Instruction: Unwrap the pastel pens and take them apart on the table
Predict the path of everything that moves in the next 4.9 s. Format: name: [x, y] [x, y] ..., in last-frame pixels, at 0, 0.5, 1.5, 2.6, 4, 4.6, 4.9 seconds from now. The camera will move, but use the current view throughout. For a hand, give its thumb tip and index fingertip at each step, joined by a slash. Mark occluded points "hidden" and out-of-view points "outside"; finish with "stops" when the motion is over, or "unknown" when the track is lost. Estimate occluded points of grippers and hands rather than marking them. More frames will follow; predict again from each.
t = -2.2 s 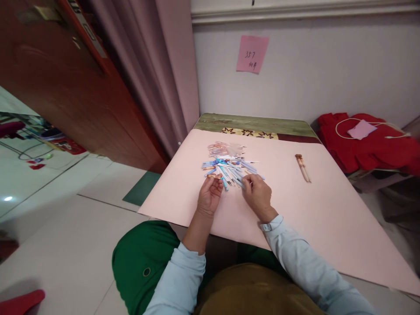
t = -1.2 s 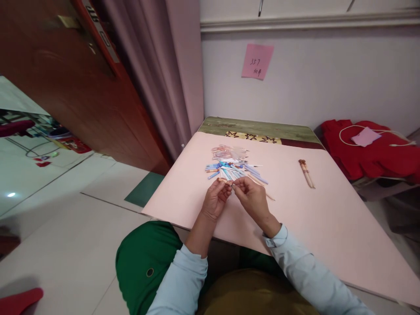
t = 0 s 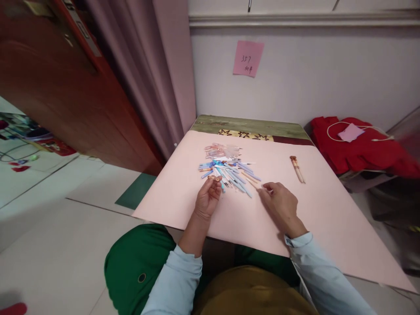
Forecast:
peach pen with brown topper: [214, 179] [215, 179] [212, 178] [218, 181] [232, 187] [234, 184] [240, 179]
left hand: [214, 179]/[215, 178] [214, 181]/[215, 179] [210, 179]/[212, 176] [219, 182]/[218, 182] [219, 181]/[218, 181] [224, 180]/[221, 180] [231, 172]/[229, 172]
right hand: [263, 189]/[264, 188] [262, 189]/[262, 189] [237, 191]/[237, 193] [223, 183]/[226, 181] [244, 193]/[243, 191] [244, 189]/[243, 187] [247, 183]/[247, 184]

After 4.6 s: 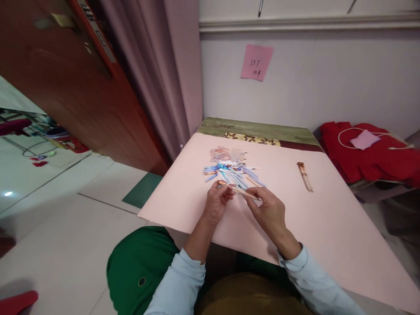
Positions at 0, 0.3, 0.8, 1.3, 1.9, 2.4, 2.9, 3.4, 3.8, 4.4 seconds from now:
peach pen with brown topper: [239, 190] [245, 185] [252, 180] [255, 175] [249, 172] [248, 180] [249, 186] [247, 185] [246, 186] [246, 192]
left hand: [229, 184]/[226, 185] [236, 177]/[234, 177] [247, 172]/[244, 175] [252, 169]/[250, 173] [250, 167]/[248, 171] [246, 172]/[245, 176] [246, 175]/[246, 180] [246, 178]/[247, 183] [249, 179]/[247, 184] [242, 176]/[243, 181]
right hand: [249, 195]/[248, 193] [252, 190]/[252, 190] [260, 185]/[261, 187] [264, 181]/[265, 185] [259, 180]/[256, 180] [254, 185]/[253, 193] [255, 183]/[249, 197] [253, 189]/[249, 199] [249, 192]/[250, 196] [249, 197]/[249, 203]

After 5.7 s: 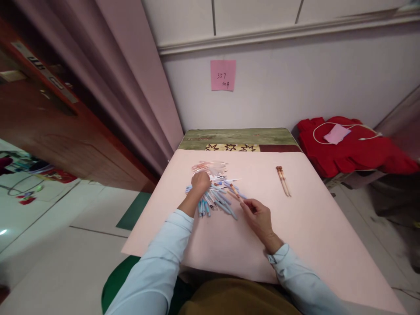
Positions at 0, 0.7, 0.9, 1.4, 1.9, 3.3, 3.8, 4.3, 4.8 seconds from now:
peach pen with brown topper: [240, 198] [238, 198] [235, 197] [234, 199] [233, 198] [234, 199] [227, 213] [231, 221] [233, 222]
left hand: [210, 183]/[210, 181] [212, 178]/[211, 177] [218, 186]/[218, 184] [219, 188]/[220, 186] [221, 189]/[223, 186] [224, 189]/[221, 191] [221, 191]/[220, 192] [221, 192]/[223, 194] [223, 194]/[225, 196]
right hand: [243, 204]/[244, 204] [243, 205]/[243, 204] [242, 206]/[241, 204] [242, 207]/[241, 205] [242, 207]/[241, 206] [243, 209]/[243, 207] [226, 214]/[226, 211] [224, 203]/[225, 212] [226, 206]/[227, 212]

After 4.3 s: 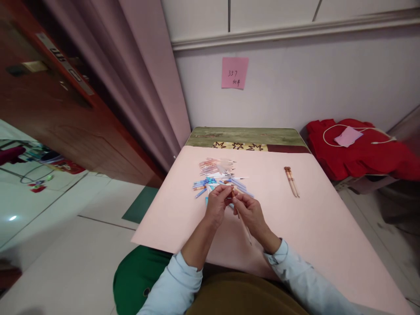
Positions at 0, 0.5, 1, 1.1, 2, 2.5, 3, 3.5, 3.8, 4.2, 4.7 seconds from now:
peach pen with brown topper: [241, 216] [243, 216] [241, 212] [237, 206] [239, 207] [282, 178] [290, 180] stops
left hand: [232, 187]/[233, 189] [235, 189]/[235, 192] [233, 192]/[229, 185] [231, 191]/[227, 185] [235, 192]/[229, 183] [213, 191]/[209, 187] [194, 198]/[188, 193] [194, 198]/[188, 193] stops
right hand: [234, 199]/[235, 207] [236, 201]/[237, 208] [240, 194]/[232, 201] [236, 200]/[232, 203] [239, 210]/[240, 212] [284, 188]/[285, 188] [300, 182]/[300, 184] [299, 181]/[299, 184] [299, 179]/[301, 180] [255, 181]/[254, 181] [248, 187]/[248, 189]

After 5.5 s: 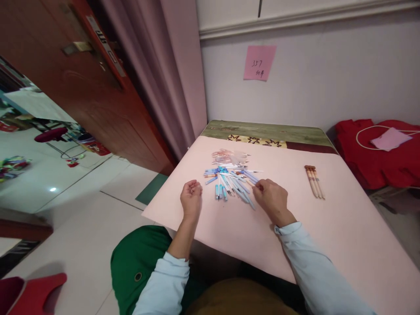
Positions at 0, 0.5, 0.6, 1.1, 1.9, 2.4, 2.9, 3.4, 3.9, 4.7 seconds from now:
peach pen section with brown topper: [209, 176] [209, 176] [209, 176] [209, 173] [205, 175] [194, 178] [194, 178] [194, 179] [194, 178] [224, 174]
thin white pen refill: hidden hidden hidden hidden hidden hidden hidden [216, 167] [237, 174] [238, 175]
left hand: [200, 185]/[197, 182] [206, 185]/[206, 185] [206, 181]/[208, 181] [208, 177]/[211, 177] [208, 178]/[206, 177] [198, 180]/[195, 177] [196, 181]/[195, 177] [196, 181]/[195, 177] [197, 181]/[196, 178] [227, 176]/[224, 176]
right hand: [257, 187]/[258, 189] [254, 183]/[255, 187] [253, 183]/[254, 186] [254, 181]/[254, 184] [252, 182]/[253, 184] [233, 179]/[232, 179] [215, 173]/[217, 174] [217, 172]/[220, 173] [243, 176]/[244, 177] [241, 178]/[241, 179]

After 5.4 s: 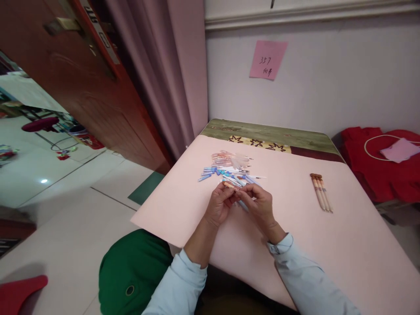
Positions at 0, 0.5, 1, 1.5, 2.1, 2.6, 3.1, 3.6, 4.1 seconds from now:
peach pen section with brown topper: [229, 186] [208, 178] [214, 179] [215, 180] [216, 180] [216, 180] [223, 184] [231, 190] [232, 192]
left hand: [234, 189]/[231, 187] [213, 181]/[212, 181] [212, 181]/[211, 180] [217, 182]/[215, 181] [218, 183]/[216, 182] [218, 183]/[216, 182] [226, 187]/[223, 183] [235, 192]/[232, 188] [237, 196]/[235, 192]
right hand: [239, 192]/[241, 193] [245, 188]/[246, 192] [243, 204]/[238, 203] [240, 202]/[237, 202] [243, 199]/[243, 200] [245, 198]/[244, 199] [247, 192]/[245, 192] [243, 195]/[245, 191] [241, 199]/[242, 195]

